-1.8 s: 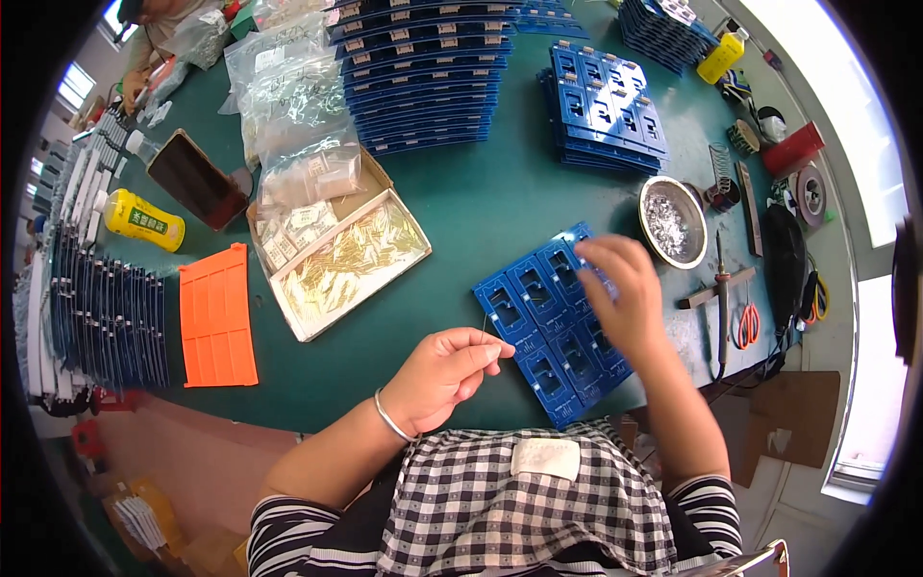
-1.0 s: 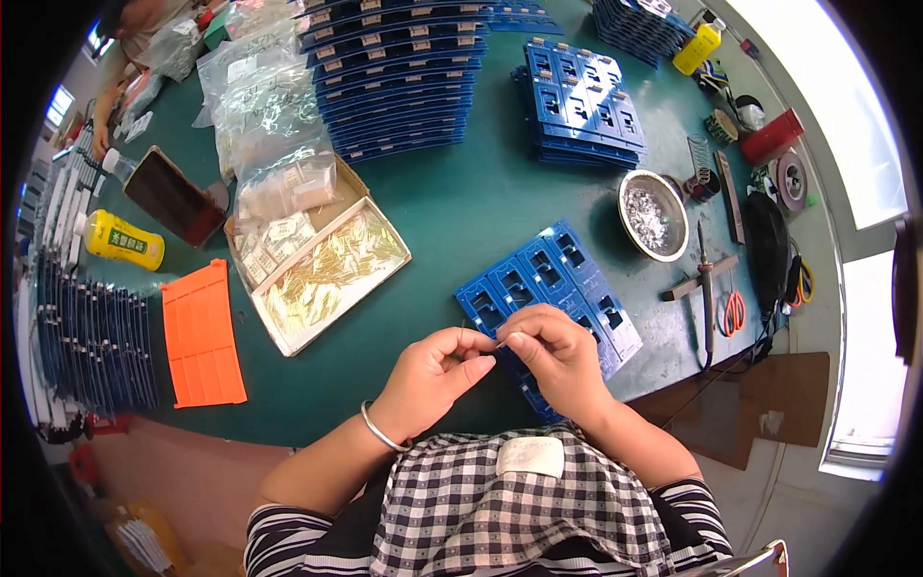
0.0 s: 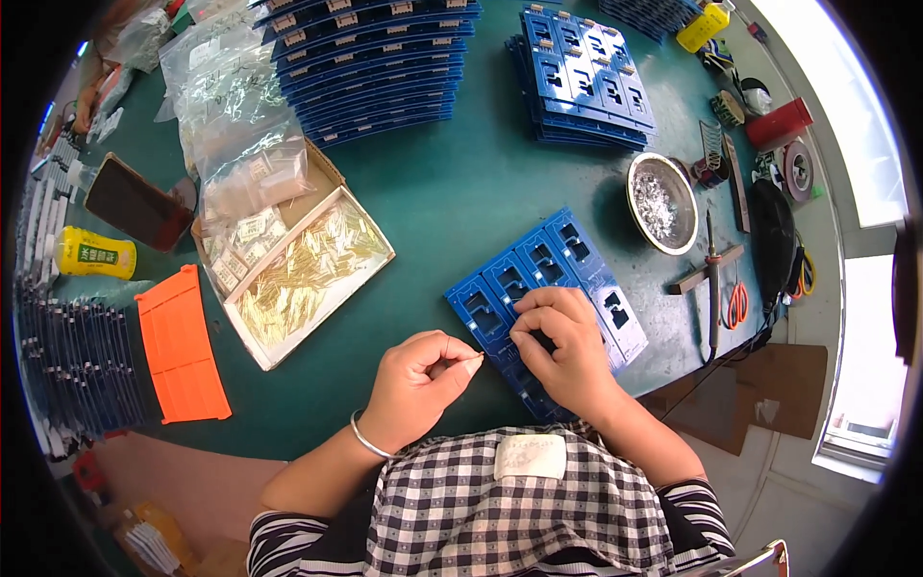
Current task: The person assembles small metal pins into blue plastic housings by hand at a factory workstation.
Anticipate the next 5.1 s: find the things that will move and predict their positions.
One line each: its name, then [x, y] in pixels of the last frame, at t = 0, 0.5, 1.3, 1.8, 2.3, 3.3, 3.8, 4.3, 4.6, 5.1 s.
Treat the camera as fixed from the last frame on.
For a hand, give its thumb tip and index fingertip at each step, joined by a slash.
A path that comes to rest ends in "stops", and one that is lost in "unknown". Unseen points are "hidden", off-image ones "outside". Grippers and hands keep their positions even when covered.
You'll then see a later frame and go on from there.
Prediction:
thin solder wire: hidden hidden hidden hidden hidden [325, 372] [326, 365] [394, 336] [442, 315] hidden
left hand: [473, 364]/[471, 365] [471, 357]/[468, 356] [467, 364]/[450, 308] [464, 413]/[440, 288] [377, 379]/[399, 322] [342, 272]/[347, 260] [336, 249]/[333, 244] [391, 330]/[400, 313] [457, 364]/[467, 346] [478, 371]/[487, 333]
right hand: [520, 335]/[524, 329] [507, 341]/[506, 333] [516, 321]/[521, 315] [508, 312]/[516, 306] [507, 310]/[514, 305] [500, 361]/[503, 300] [502, 365]/[504, 303] [502, 365]/[505, 307] [501, 364]/[491, 330] [495, 367]/[496, 357]

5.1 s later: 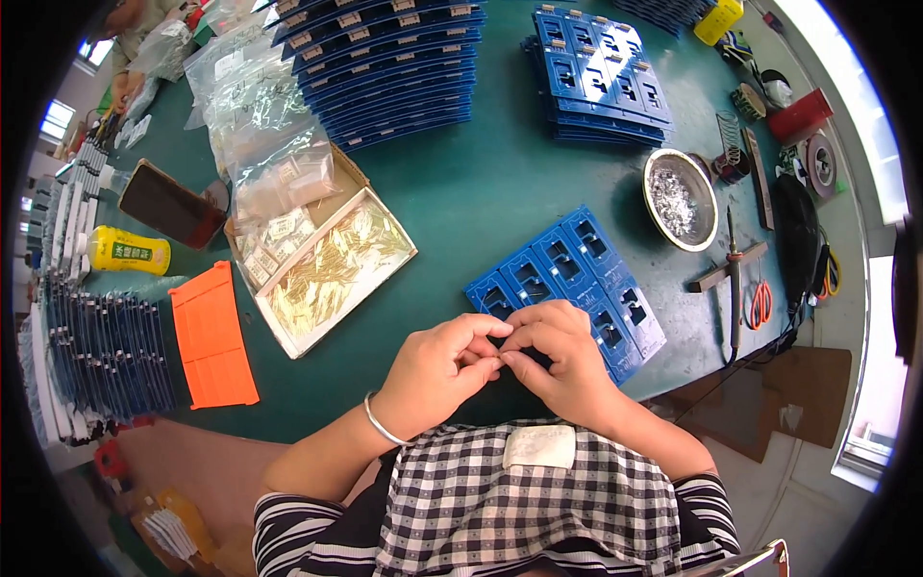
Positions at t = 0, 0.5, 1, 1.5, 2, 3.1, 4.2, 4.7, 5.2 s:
left hand: [493, 365]/[503, 328] [483, 354]/[488, 341] [505, 357]/[509, 344] [489, 346]/[503, 334] [482, 332]/[485, 317] [482, 342]/[482, 322] [490, 342]/[495, 307] [500, 354]/[506, 321] [480, 345]/[487, 333]
right hand: [509, 361]/[510, 352] [564, 321]/[565, 316] [527, 355]/[530, 352] [557, 308]/[559, 301] [555, 316]/[552, 305] [560, 288]/[563, 282] [545, 312]/[541, 298] [516, 349]/[517, 340] [579, 283]/[580, 278]

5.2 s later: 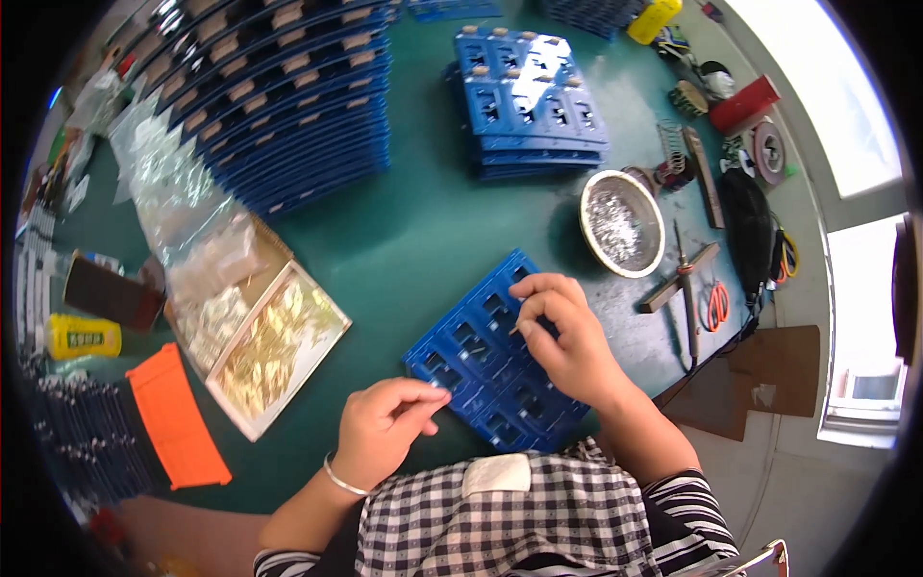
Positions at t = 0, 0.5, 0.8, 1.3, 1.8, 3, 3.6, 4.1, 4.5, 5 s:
left hand: [432, 404]/[438, 391] [438, 410]/[440, 407] [437, 409]/[438, 405] [433, 405]/[442, 388] [441, 368]/[476, 344] [419, 381]/[437, 370] [419, 382]/[437, 372] [417, 382]/[435, 372] [420, 382]/[440, 370] [440, 363]/[467, 345]
right hand: [525, 330]/[526, 325] [530, 313]/[530, 306] [538, 334]/[537, 326] [536, 330]/[535, 323] [522, 340]/[524, 333] [498, 338]/[496, 331] [500, 337]/[499, 330] [495, 341]/[492, 331] [505, 339]/[506, 329] [530, 331]/[535, 323]

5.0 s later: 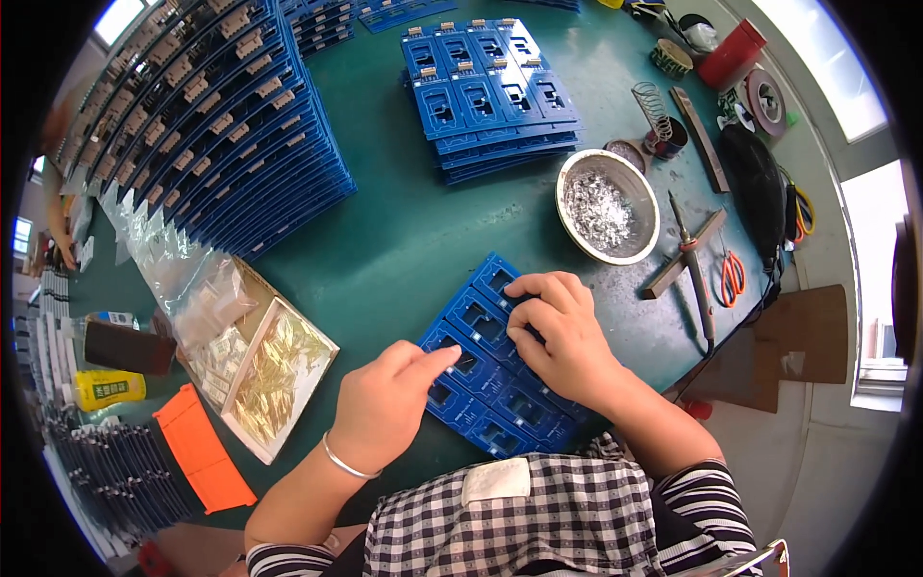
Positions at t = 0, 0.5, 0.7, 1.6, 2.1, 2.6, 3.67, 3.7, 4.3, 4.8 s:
left hand: [428, 377]/[451, 357] [446, 395]/[450, 379] [450, 397]/[454, 378] [455, 425]/[447, 412] [415, 453]/[408, 435] [438, 451]/[428, 436] [412, 526]/[400, 519] [408, 518]/[394, 509] [378, 469]/[370, 456] [445, 403]/[438, 383]
right hand: [518, 334]/[520, 325] [512, 332]/[513, 325] [514, 334]/[515, 328] [503, 288]/[503, 281] [507, 326]/[495, 306] unknown

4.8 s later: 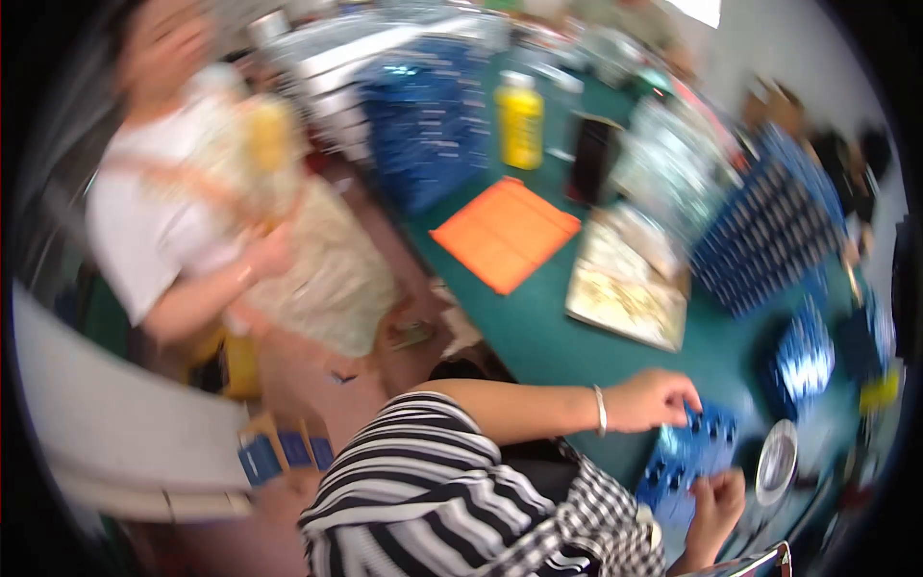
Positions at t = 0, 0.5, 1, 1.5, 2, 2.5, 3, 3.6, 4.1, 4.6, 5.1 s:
small brass pin: hidden hidden hidden hidden hidden hidden hidden hidden [694, 431] [719, 432] [719, 432]
left hand: [680, 421]/[687, 411] [664, 452]/[679, 443] [663, 451]/[689, 439] [661, 455]/[689, 441] [672, 451]/[705, 441] [672, 430]/[687, 430] [681, 413]/[690, 410] [698, 410]/[700, 413] [689, 425]/[689, 425] [674, 395]/[675, 394] [671, 398]/[671, 396]
right hand: [700, 480]/[702, 485] [681, 464]/[686, 454] [671, 463]/[677, 459] [682, 466]/[693, 458] [671, 463]/[680, 455] [716, 450]/[720, 449] [714, 451]/[720, 447] [700, 443]/[716, 431] [698, 435]/[699, 435] [722, 439]/[723, 440] [721, 439]/[724, 440]

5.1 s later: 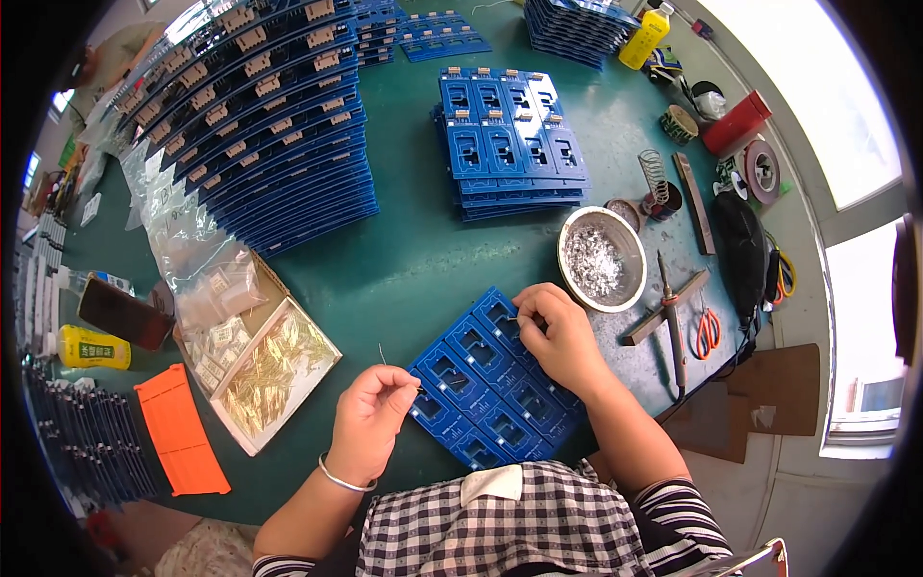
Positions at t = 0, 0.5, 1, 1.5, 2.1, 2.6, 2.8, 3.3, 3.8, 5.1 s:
thin solder wire: [382, 355] [380, 355] [380, 358] [317, 455] [300, 470] [277, 493] [272, 494] [261, 484] [413, 431] [428, 430]
left hand: [412, 389]/[411, 383] [410, 390]/[411, 384] [410, 394]/[412, 389] [294, 388]/[293, 383] [267, 354]/[265, 351] [262, 383]/[260, 380] [258, 379]/[255, 377] [234, 377]/[232, 364] [446, 476]/[440, 455] [444, 454]/[445, 446]
right hand: [523, 320]/[526, 319] [524, 320]/[526, 314] [515, 319]/[517, 311] [511, 350]/[512, 302] [510, 347]/[523, 290] [510, 341]/[520, 288] [514, 340]/[519, 290] [534, 360]/[537, 311] [479, 471]/[472, 465] [460, 464]/[459, 463]

